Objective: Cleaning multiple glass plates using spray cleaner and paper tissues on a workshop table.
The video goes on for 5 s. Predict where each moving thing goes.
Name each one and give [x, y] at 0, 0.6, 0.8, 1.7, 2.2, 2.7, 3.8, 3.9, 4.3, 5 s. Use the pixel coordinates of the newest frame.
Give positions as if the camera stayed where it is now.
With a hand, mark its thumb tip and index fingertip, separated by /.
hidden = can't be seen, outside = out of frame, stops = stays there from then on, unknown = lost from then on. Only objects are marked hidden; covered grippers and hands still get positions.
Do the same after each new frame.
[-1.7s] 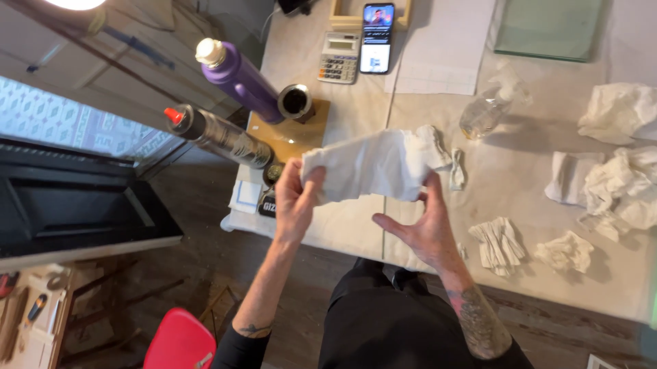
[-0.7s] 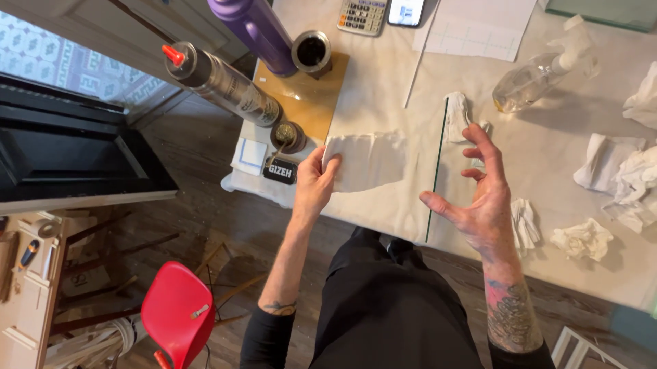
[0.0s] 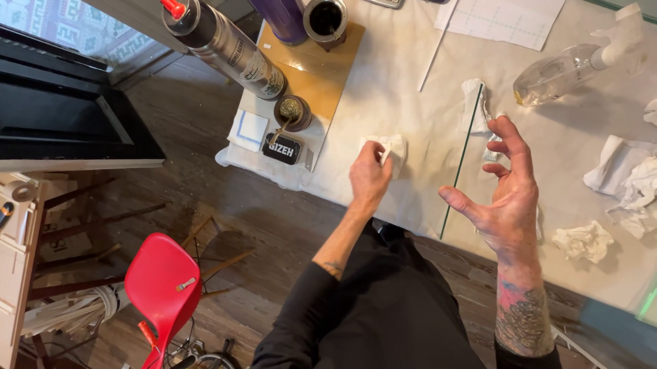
clear glass plate: [443, 168] [441, 162] [441, 164] [442, 166] [453, 161] [458, 162] [478, 168] [460, 167] [430, 161] [424, 157]
folded white paper towel: [388, 152] [391, 140] [392, 139] [393, 134] [389, 131] [393, 134] [421, 168] [421, 174] [417, 179] [391, 171]
clear spray bottle: [565, 74] [565, 74] [565, 74] [565, 74] [565, 74] [565, 74] [565, 74] [565, 74] [565, 74] [584, 92]
left hand: [387, 158]/[380, 152] [392, 134]/[386, 145] [392, 131]/[385, 140] [386, 127]/[383, 126] [405, 155]/[401, 122] [414, 164]/[403, 123] [414, 167]/[414, 157] [423, 179]/[426, 174] [409, 174]/[418, 173] [371, 152]/[385, 158]
right hand: [440, 195]/[499, 120] [437, 194]/[490, 121] [437, 194]/[489, 122] [437, 196]/[485, 125] [443, 196]/[493, 123] [450, 196]/[499, 127] [456, 200]/[514, 128] [455, 198]/[512, 126] [549, 155]/[633, 111] [621, 67]/[625, 56]

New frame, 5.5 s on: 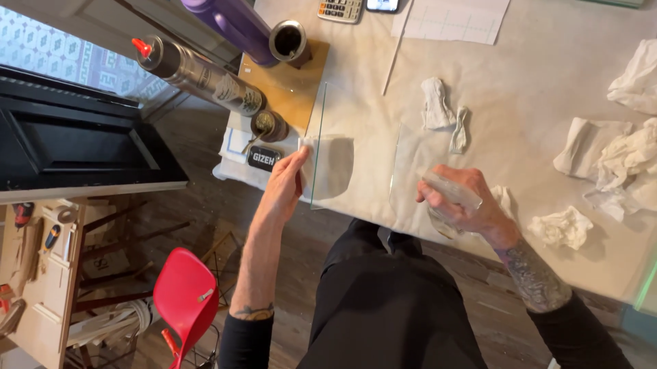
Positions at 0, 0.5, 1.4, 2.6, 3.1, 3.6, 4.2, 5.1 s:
clear glass plate: [355, 156] [357, 159] [344, 156] [333, 140] [328, 144] [344, 144] [331, 148] [329, 152]
folded white paper towel: [327, 167] [326, 170] [311, 173] [304, 154] [304, 155] [323, 149] [300, 156] [300, 157]
clear spray bottle: [450, 205] [496, 255] [548, 136] [497, 115] stops
small folded white tissue: [436, 104] [436, 104] [436, 104] [398, 131] [381, 135] [258, 105] [360, 148] [376, 163]
left hand: [302, 151]/[316, 161] [301, 151]/[317, 155] [283, 159]/[307, 161] [263, 143]/[294, 149] [259, 140]/[299, 147] [249, 144]/[281, 141] [256, 142]/[294, 149] [273, 150]/[290, 148]
right hand: [424, 193]/[425, 198] [476, 241]/[475, 246] [552, 128]/[574, 113] [394, 133]/[401, 117] [373, 129]/[378, 112] [277, 123]/[275, 100] [356, 144]/[360, 127] [373, 167]/[378, 152]

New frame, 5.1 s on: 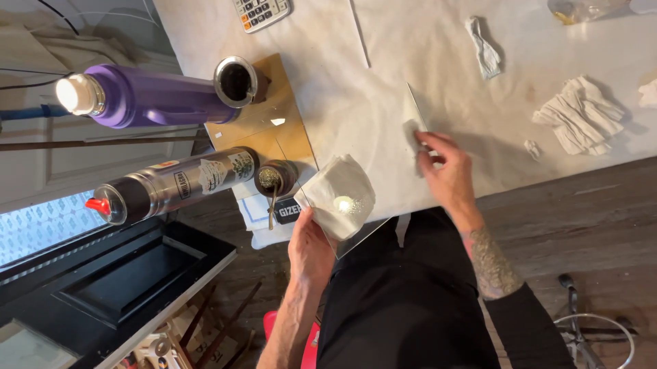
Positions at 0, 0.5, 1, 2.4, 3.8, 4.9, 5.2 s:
clear glass plate: [363, 170] [365, 169] [368, 167] [369, 169] [369, 155] [372, 166] [382, 160]
folded white paper towel: [337, 197] [327, 202] [334, 199] [333, 198] [349, 191] [348, 196] [357, 186]
small folded white tissue: [415, 141] [390, 191] [409, 174] [411, 186] [420, 91] [362, 131] [269, 219]
left hand: [305, 210]/[319, 193] [298, 215]/[311, 198] [302, 212]/[314, 197] [298, 212]/[313, 196] [317, 205]/[334, 187] [315, 211]/[331, 192] [315, 211]/[331, 193]
right hand: [421, 153]/[416, 132] [380, 205]/[373, 186] [416, 188]/[407, 167] [420, 202]/[410, 175] [421, 98]/[418, 79] [373, 138]/[366, 118] [305, 230]/[291, 220]

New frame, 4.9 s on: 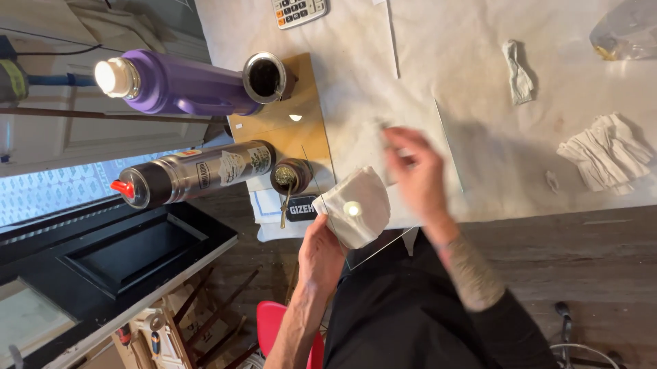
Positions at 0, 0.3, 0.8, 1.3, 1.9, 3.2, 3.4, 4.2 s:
clear glass plate: [382, 179] [393, 175] [387, 177] [387, 178] [380, 178] [381, 184] [381, 181] [402, 172]
folded white paper towel: [354, 207] [364, 198] [352, 205] [351, 203] [342, 205] [348, 206] [345, 204] [354, 193]
small folded white tissue: [378, 146] [275, 227] [447, 143] [438, 145] [425, 173] [390, 225] [294, 303] [467, 56]
left hand: [320, 218]/[338, 200] [320, 218]/[337, 201] [316, 215]/[334, 200] [316, 214]/[333, 198] [307, 215]/[326, 199] [311, 213]/[332, 198] [310, 213]/[330, 200] [317, 205]/[333, 191]
right hand: [387, 153]/[383, 133] [311, 241]/[298, 230] [449, 153]/[453, 135] [443, 160]/[441, 140] [426, 198]/[420, 186] [400, 243]/[392, 223] [336, 317]/[321, 301] [518, 100]/[546, 59]

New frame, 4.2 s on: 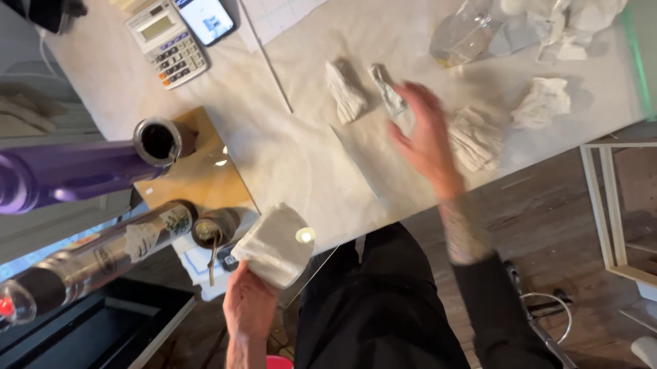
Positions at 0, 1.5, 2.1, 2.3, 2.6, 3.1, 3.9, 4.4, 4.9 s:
clear glass plate: [316, 210] [294, 209] [307, 196] [294, 211] [298, 208] [300, 215] [295, 219] [300, 212] [305, 214]
folded white paper towel: [275, 244] [275, 244] [288, 226] [277, 244] [279, 245] [277, 250] [271, 252] [267, 252] [274, 238]
pleated white tissue: [478, 136] [329, 129] [163, 249] [326, 136] [300, 156] [342, 145] [348, 161] [296, 223] [269, 274]
right hand: [393, 126]/[403, 89] [332, 139]/[329, 125] [212, 251]/[191, 239] [326, 152]/[324, 142] [302, 170]/[296, 158] [342, 164]/[340, 151] [349, 175]/[348, 163] [306, 231]/[302, 219] [289, 273]/[281, 258]

